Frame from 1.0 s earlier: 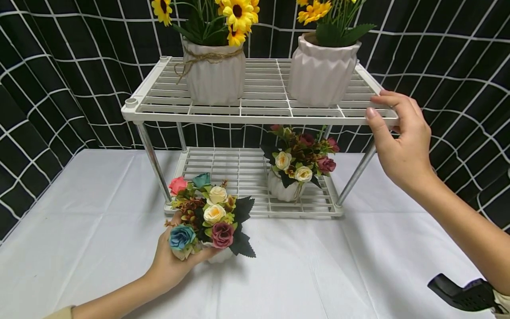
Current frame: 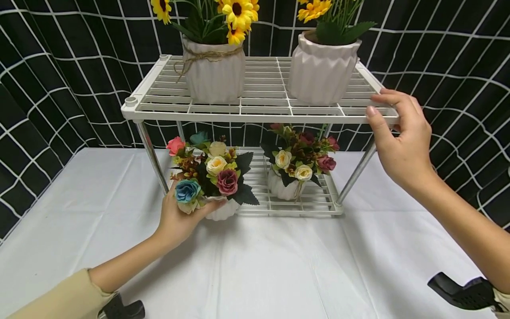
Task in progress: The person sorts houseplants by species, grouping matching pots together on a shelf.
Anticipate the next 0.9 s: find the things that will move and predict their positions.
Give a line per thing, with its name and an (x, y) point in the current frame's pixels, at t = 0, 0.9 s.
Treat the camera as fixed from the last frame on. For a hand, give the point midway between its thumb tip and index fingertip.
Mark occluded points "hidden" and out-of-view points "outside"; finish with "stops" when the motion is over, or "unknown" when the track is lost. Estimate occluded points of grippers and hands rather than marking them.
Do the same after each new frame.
white pot with multicolored roses: (214, 180) (216, 164)
left hand: (225, 186) (231, 164)

